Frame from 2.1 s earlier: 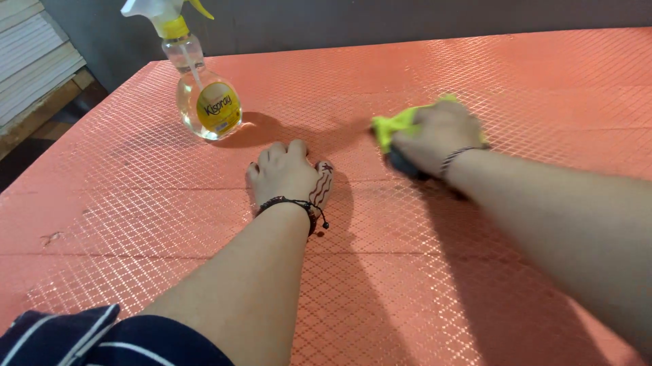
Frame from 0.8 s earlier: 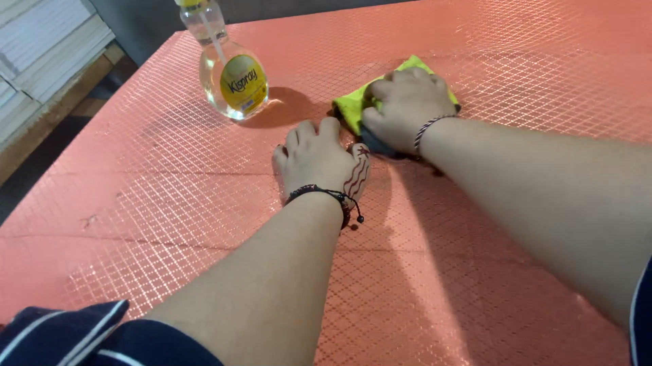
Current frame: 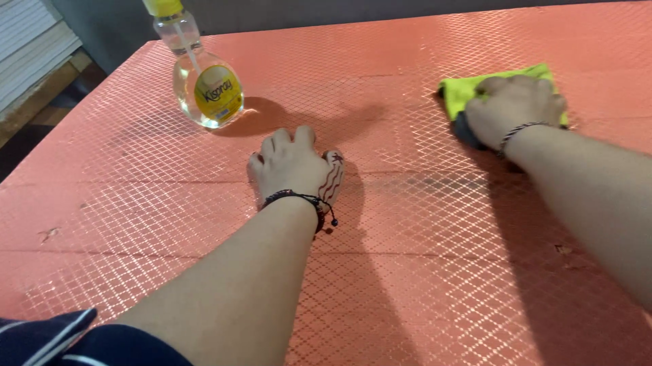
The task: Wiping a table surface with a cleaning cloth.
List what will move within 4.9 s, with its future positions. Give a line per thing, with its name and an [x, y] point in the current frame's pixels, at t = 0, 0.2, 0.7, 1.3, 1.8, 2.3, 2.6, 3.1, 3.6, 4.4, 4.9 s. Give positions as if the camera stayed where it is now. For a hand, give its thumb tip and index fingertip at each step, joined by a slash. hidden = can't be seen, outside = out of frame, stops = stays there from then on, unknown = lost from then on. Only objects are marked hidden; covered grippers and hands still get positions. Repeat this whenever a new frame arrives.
yellow and grey cleaning cloth: [501, 105] [422, 129] [461, 106] [424, 138] [460, 120] [528, 111] [495, 116] [395, 114] [483, 102] [440, 99] [463, 102]
right hand: [481, 98]/[480, 85] [400, 123]/[399, 112] [438, 107]/[448, 91] [396, 137]/[402, 124] [438, 122]/[448, 108] [507, 110]/[517, 98] [466, 109]/[479, 102] [376, 115]/[379, 107] [456, 96]/[462, 87] [424, 105]/[430, 93] [436, 98]/[437, 90]

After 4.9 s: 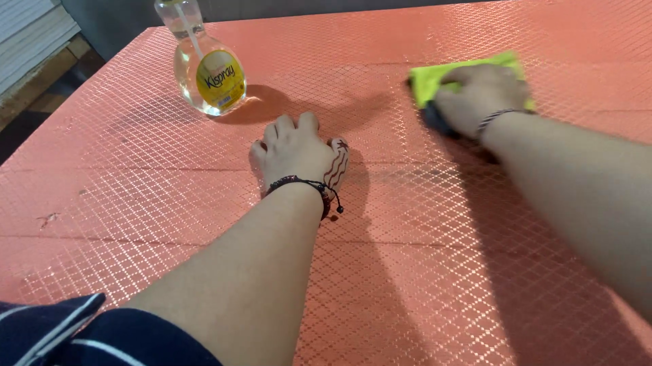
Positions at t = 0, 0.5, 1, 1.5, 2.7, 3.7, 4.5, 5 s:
yellow and grey cleaning cloth: [470, 94] [380, 107] [564, 81] [407, 121] [421, 139] [264, 135] [396, 153] [266, 139]
left hand: [336, 142]/[308, 127] [337, 142]/[308, 127] [335, 141]/[309, 126] [337, 139]/[307, 122] [425, 108]/[396, 70] [303, 127]/[290, 104] [456, 172]/[426, 111] [318, 144]/[263, 118]
right hand: [442, 88]/[444, 81] [361, 113]/[365, 98] [537, 77]/[556, 69] [377, 124]/[391, 112] [432, 105]/[427, 88] [538, 121]/[541, 115] stops

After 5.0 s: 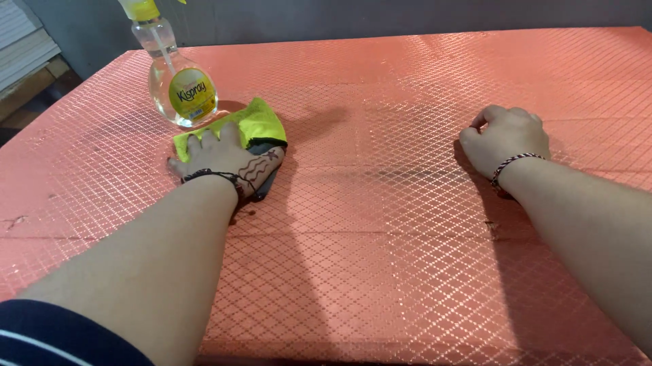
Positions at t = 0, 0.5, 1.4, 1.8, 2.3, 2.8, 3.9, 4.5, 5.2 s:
yellow and grey cleaning cloth: [232, 145] [270, 156] [387, 157] [240, 132] [394, 152] [274, 124] [258, 121] [368, 157] [245, 141]
left hand: [280, 150]/[230, 128] [322, 158]/[268, 134] [436, 166]/[398, 129] [286, 133]/[249, 116] [448, 161]/[412, 126] [309, 125]/[273, 106] [305, 125]/[275, 105] [417, 172]/[376, 140] [280, 141]/[247, 124]

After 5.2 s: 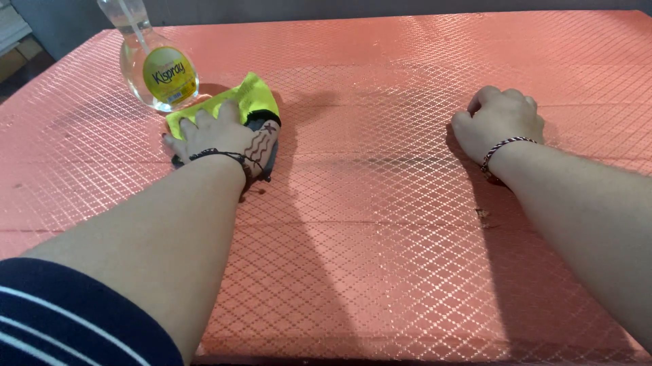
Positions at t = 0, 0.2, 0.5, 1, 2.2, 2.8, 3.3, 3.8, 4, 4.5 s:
yellow and grey cleaning cloth: [226, 124] [228, 125] [283, 129] [367, 119] [313, 103] [322, 133] [298, 126] [255, 128] [320, 131] [263, 118]
left hand: [264, 124]/[229, 105] [268, 126]/[232, 110] [324, 131]/[291, 109] [409, 125]/[388, 96] [351, 98]/[328, 77] [371, 143]/[337, 115] [334, 119]/[312, 95] [298, 119]/[260, 106] [369, 134]/[331, 110] [299, 115]/[276, 89]

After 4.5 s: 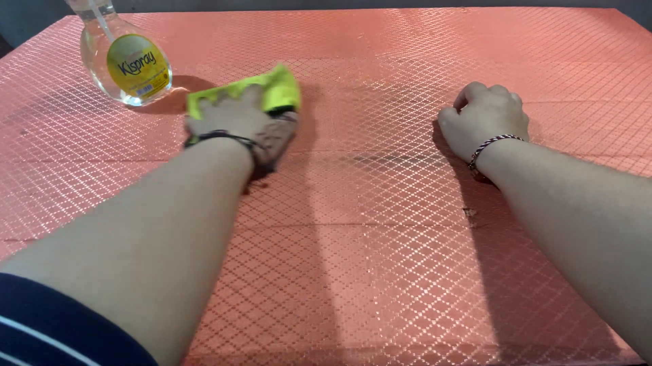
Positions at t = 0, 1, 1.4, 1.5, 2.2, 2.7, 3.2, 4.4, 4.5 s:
yellow and grey cleaning cloth: [244, 114] [354, 139] [301, 116] [252, 110] [331, 135] [337, 120] [463, 96] [465, 85] [431, 88]
left hand: [284, 112]/[258, 82] [417, 149]/[369, 117] [336, 115]/[313, 88] [293, 105]/[266, 80] [318, 94]/[294, 101] [273, 119]/[261, 117] [285, 132]/[263, 118] [282, 126]/[257, 109] [284, 125]/[259, 108]
right hand: [450, 111]/[462, 108] [449, 111]/[461, 105] [448, 111]/[459, 106] [448, 111]/[459, 107] [428, 110]/[441, 97] [314, 108]/[318, 98] [442, 76]/[451, 88] [438, 79]/[451, 70] [399, 73]/[418, 65]

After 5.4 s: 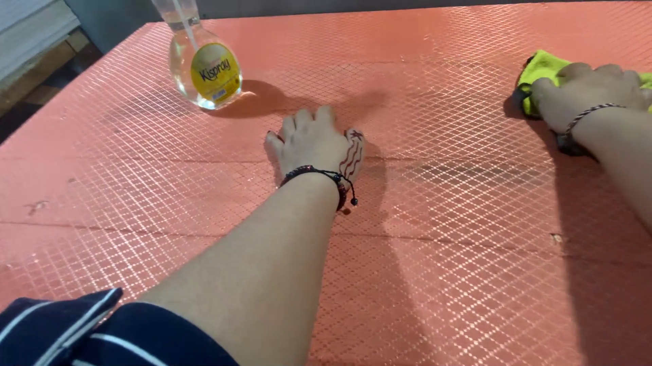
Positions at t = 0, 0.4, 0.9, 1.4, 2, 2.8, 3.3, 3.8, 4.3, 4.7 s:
yellow and grey cleaning cloth: [583, 99] [433, 111] [510, 99] [564, 103] [402, 129] [602, 105] [420, 117] [471, 103] [572, 101] [501, 115]
left hand: [351, 131]/[324, 116] [352, 116]/[321, 117] [348, 115]/[323, 116] [349, 118]/[321, 117] [351, 119]/[324, 119] [345, 119]/[320, 119] [351, 114]/[321, 115] [344, 120]/[326, 124] [344, 122]/[324, 121] [351, 122]/[324, 120]
right hand: [545, 85]/[570, 76] [398, 102]/[417, 90] [484, 88]/[496, 79] [530, 90]/[554, 84] [368, 120]/[384, 108] [577, 106]/[574, 102] [381, 114]/[401, 92] [451, 92]/[457, 84] [545, 90]/[568, 83] [466, 107]/[490, 100]

